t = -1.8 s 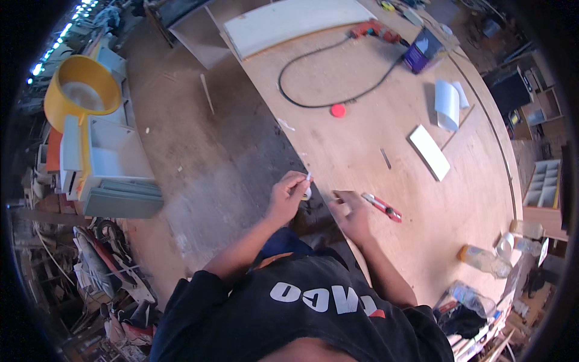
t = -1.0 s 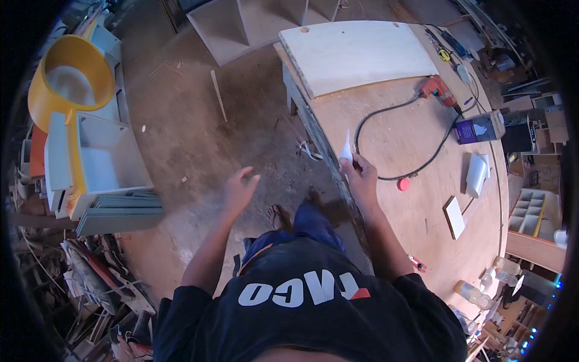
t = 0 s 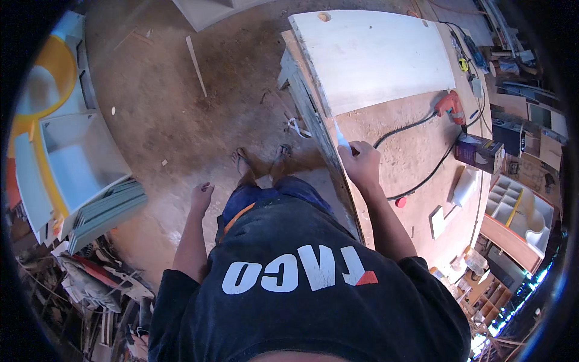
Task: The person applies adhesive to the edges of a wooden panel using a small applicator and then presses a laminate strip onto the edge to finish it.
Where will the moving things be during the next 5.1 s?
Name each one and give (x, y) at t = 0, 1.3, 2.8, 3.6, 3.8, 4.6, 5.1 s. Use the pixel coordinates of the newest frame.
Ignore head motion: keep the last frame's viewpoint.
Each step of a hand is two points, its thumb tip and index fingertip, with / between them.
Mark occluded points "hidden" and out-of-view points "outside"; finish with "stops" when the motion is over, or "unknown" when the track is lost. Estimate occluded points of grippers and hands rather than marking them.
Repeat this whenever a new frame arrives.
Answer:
small white glue bottle: (343, 142) hidden (340, 126) (339, 122) (338, 119) (335, 111) (335, 110)

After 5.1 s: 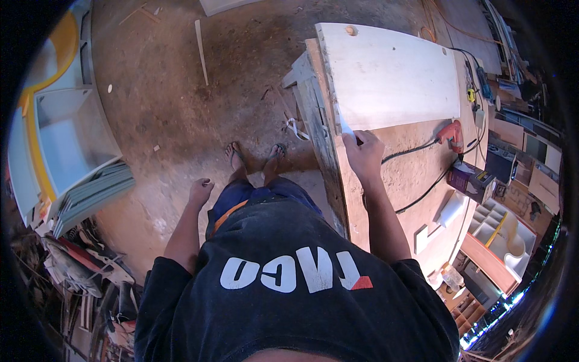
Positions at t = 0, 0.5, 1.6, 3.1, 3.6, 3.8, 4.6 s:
small white glue bottle: (346, 129) (346, 125) (346, 122) (344, 100) (346, 102) (346, 101) (354, 118)
left hand: (213, 183)/(208, 180) (212, 183)/(207, 180) (212, 182)/(207, 179) (203, 182)/(199, 180) (203, 181)/(200, 179) (204, 180)/(200, 178) (191, 167)/(188, 164)
right hand: (349, 135)/(354, 142) (349, 131)/(354, 137) (348, 127)/(353, 133) (346, 104)/(351, 111) (346, 105)/(350, 111) (345, 105)/(350, 111) (347, 118)/(347, 115)

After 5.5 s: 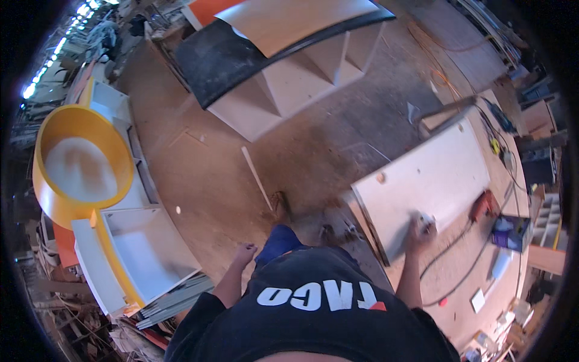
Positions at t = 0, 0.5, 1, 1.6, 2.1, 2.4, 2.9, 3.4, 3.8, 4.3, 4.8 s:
left hand: (257, 245)/(253, 244) (247, 182)/(246, 186) (294, 115)/(294, 121) (404, 20)/(404, 26) (393, 19)/(390, 22) (385, 24)/(383, 27) outside outside outside outside outside
right hand: (416, 220)/(433, 218) (424, 284)/(440, 292) (490, 141)/(492, 142) (442, 65)/(443, 67) (462, 54)/(463, 57) (451, 14)/(452, 16) (438, 27)/(439, 30) outside outside outside outside

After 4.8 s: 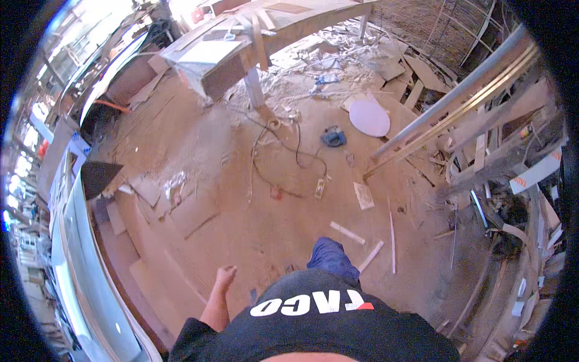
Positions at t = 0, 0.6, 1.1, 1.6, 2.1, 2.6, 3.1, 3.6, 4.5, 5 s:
left hand: (238, 269)/(237, 270) (242, 129)/(241, 132) (283, 29)/(280, 28) (303, 22)/(300, 15) (302, 27)/(302, 18) (297, 27)/(299, 17) (307, 30)/(306, 20) (310, 71)/(303, 79) (275, 97)/(283, 112) (284, 138)/(291, 140)
right hand: (366, 306)/(368, 307) (358, 101)/(361, 104) (340, 181)/(342, 185) (363, 99)/(364, 102) (362, 88)/(363, 90) (358, 91)/(358, 93) (344, 77)/(346, 79) (360, 51)/(362, 53) (263, 30)/(263, 32) (209, 85)/(209, 87)

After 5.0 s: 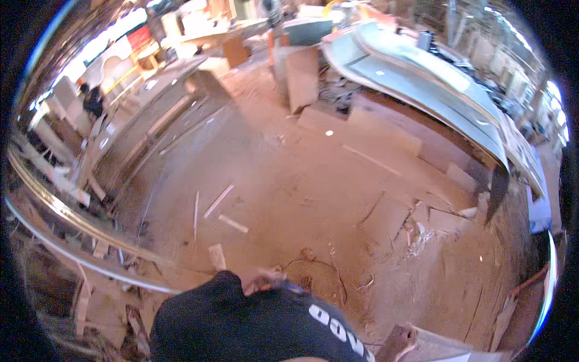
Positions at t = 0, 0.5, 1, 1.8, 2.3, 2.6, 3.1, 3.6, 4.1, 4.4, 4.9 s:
left hand: (286, 275)/(282, 281) (270, 218)/(266, 216) (274, 202)/(275, 208) (238, 117)/(238, 120) (226, 102)/(227, 105) (223, 81)/(224, 84) (229, 70)/(229, 72) (227, 57)/(226, 59) (235, 51)/(234, 52) (236, 49)/(236, 51) (250, 43)/(250, 44)
right hand: (406, 322)/(405, 320) (384, 239)/(385, 242) (352, 121)/(356, 123) (305, 106)/(308, 109) (258, 62)/(260, 64) (264, 63)/(267, 65) (260, 49)/(262, 50) (268, 51)/(270, 53) (268, 44)/(270, 46) (262, 33)/(263, 35) (272, 28)/(272, 29)

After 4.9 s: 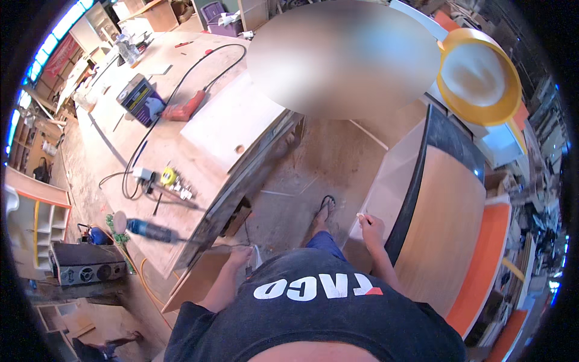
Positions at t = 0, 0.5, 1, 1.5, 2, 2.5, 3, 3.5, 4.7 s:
large white wooden panel: (237, 118) (237, 118) (237, 118) (237, 118) (265, 92) (266, 83) stops
left hand: (251, 251)/(251, 251) (280, 211)/(278, 215) (295, 158)/(294, 167) (310, 108)/(310, 110) (301, 90)/(306, 92) (306, 86)/(312, 91) (266, 95)/(259, 97) stops
right hand: (359, 216)/(359, 217) (360, 96)/(358, 97) (305, 47)/(305, 50) (248, 55)/(246, 57) (275, 45)/(274, 48) (313, 59)/(311, 63) (311, 64)/(309, 65) (316, 64)/(309, 62) (329, 77)/(317, 67)

